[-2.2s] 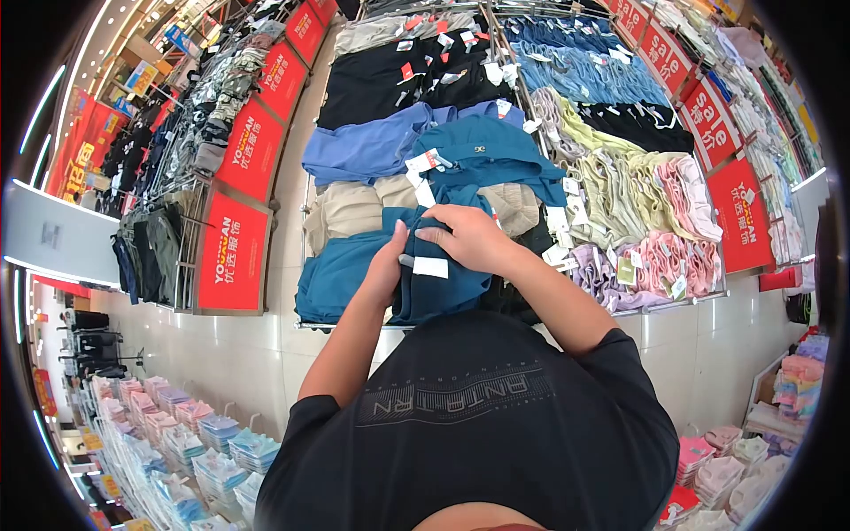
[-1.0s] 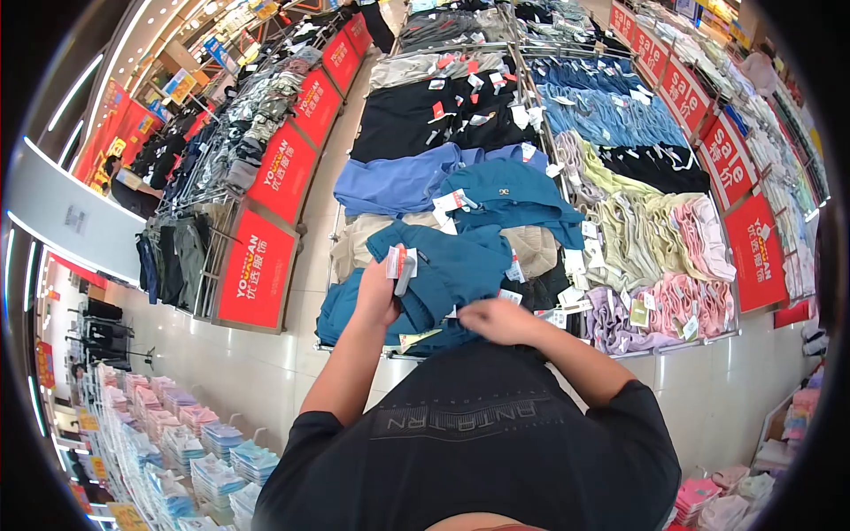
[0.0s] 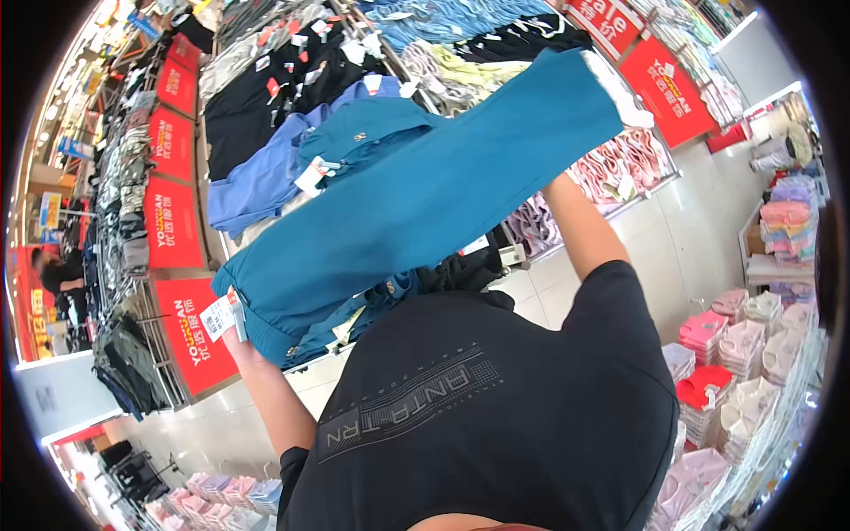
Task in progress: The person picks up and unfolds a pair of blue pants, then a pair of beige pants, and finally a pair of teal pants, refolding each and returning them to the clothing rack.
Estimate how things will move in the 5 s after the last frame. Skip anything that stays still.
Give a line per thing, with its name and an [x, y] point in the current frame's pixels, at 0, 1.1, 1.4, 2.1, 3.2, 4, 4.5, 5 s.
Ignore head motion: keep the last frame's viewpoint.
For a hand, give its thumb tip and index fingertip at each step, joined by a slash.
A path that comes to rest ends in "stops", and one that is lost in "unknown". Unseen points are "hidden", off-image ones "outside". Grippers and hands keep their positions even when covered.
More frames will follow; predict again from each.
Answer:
teal pants: [418, 206] [367, 261] [361, 266] [349, 236] [372, 259] [308, 276] [259, 301] [257, 340]
left hand: [225, 299]/[235, 278] [194, 370]/[201, 354] [200, 371]/[207, 355] [192, 375]/[197, 360] [249, 326]/[255, 313] [183, 361]/[191, 345] [174, 366]/[183, 353] [185, 371]/[193, 364]
right hand: [516, 124]/[502, 127] [468, 167]/[478, 162] [446, 177]/[461, 167] [512, 101]/[515, 98] [470, 108]/[483, 101] [444, 107]/[439, 113] [286, 171]/[289, 175] [303, 242]/[313, 241]

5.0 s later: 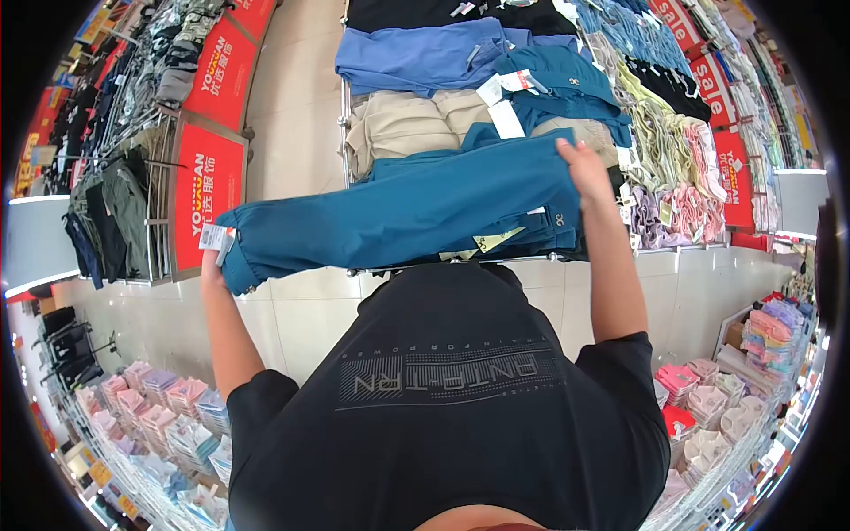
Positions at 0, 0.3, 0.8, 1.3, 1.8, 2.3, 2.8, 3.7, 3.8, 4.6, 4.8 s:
teal pants: [398, 215] [392, 211] [481, 196] [467, 211] [446, 211] [429, 213] [396, 225] [426, 211] [436, 205] [458, 195] [458, 195]
left hand: [215, 231]/[230, 224] [194, 237]/[210, 226] [276, 192]/[293, 187] [297, 198]/[313, 191] [303, 198]/[318, 191] [298, 203]/[312, 196] [248, 222]/[258, 212] [460, 167]/[454, 168] [474, 202]/[464, 180] [432, 243]/[426, 206] [438, 226]/[431, 196]
right hand: [559, 138]/[553, 142] [551, 143]/[548, 146] [675, 153]/[671, 154] [604, 150]/[614, 146] [507, 173]/[520, 169] [530, 191]/[544, 187] [483, 191]/[493, 188] [491, 186]/[491, 187] [524, 177]/[501, 182] [508, 198]/[524, 174] [482, 215]/[489, 189]

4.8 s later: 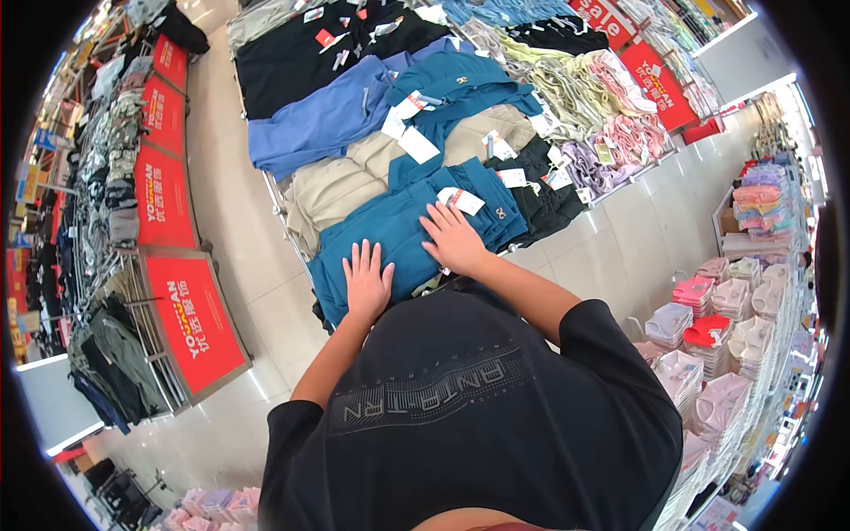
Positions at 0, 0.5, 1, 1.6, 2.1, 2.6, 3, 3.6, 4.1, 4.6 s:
teal pants: [460, 88] [460, 88] [453, 90] [490, 81] [511, 112] [517, 160] [509, 154] [497, 149] [460, 142] [541, 141]
left hand: [394, 269]/[377, 245] [389, 270]/[368, 250] [411, 250]/[396, 235] [506, 137]/[494, 108] [482, 162]/[488, 140] [530, 165]/[521, 173] [512, 140]/[513, 151] [515, 139]/[501, 139] [507, 96]/[485, 81] [405, 177]/[400, 161]
right hand: [426, 243]/[423, 217] [461, 189]/[458, 186] [501, 86]/[517, 79] [524, 121]/[528, 113] [613, 126]/[606, 111] [594, 114]/[588, 138] [578, 105]/[570, 132] [568, 180]/[547, 173] [497, 135]/[482, 118] [614, 105]/[604, 107]

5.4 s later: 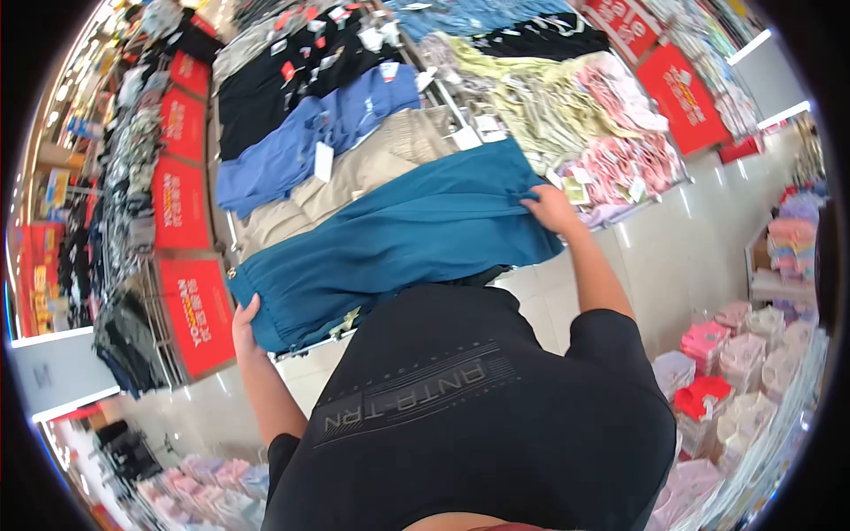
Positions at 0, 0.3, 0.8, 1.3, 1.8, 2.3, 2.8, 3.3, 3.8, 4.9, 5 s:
teal pants: [405, 239] [405, 233] [399, 236] [386, 238] [421, 222] [395, 235] [389, 241] [387, 238] [346, 238] [245, 317] [256, 318]
left hand: [253, 299]/[257, 283] [247, 307]/[254, 292] [259, 308]/[269, 299] [250, 307]/[262, 295] [291, 278]/[294, 273] [286, 274]/[292, 266] [290, 275]/[295, 267] [286, 268]/[293, 259] [302, 229]/[313, 217] [191, 335]/[198, 327] [197, 334]/[203, 327]
right hand: [521, 204]/[530, 196] [533, 115]/[543, 125] [498, 171]/[517, 161] [519, 147]/[524, 148] [562, 135]/[567, 139] [478, 165]/[478, 146] [476, 190]/[492, 174] [482, 160]/[484, 159] [375, 186]/[375, 167] [280, 255]/[285, 253] [302, 264]/[312, 261]

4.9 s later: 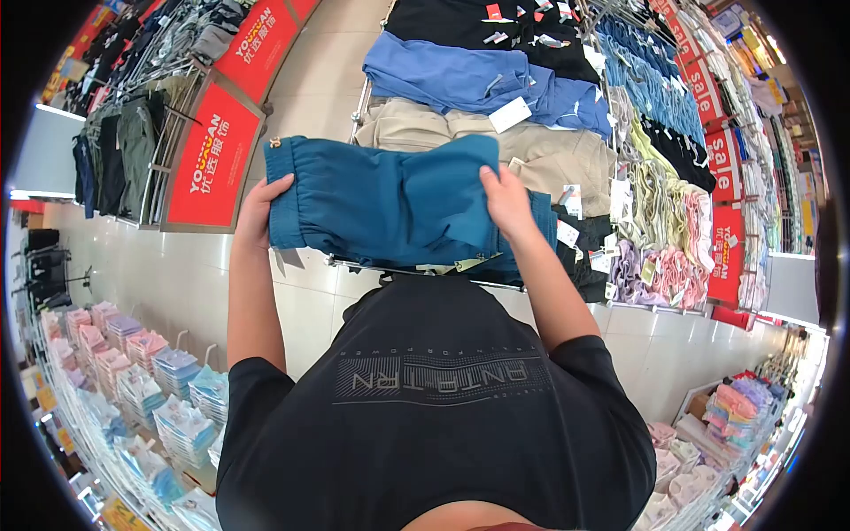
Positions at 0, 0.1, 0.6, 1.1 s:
teal pants: [392, 202] [380, 208] [365, 206] [402, 205]
left hand: [290, 176]/[303, 172] [288, 179]/[296, 175] [281, 170]/[290, 164] [440, 194]/[425, 189]
right hand: [483, 171]/[475, 170] [466, 189]/[465, 192] [436, 224]/[458, 192] [470, 230]/[473, 210]

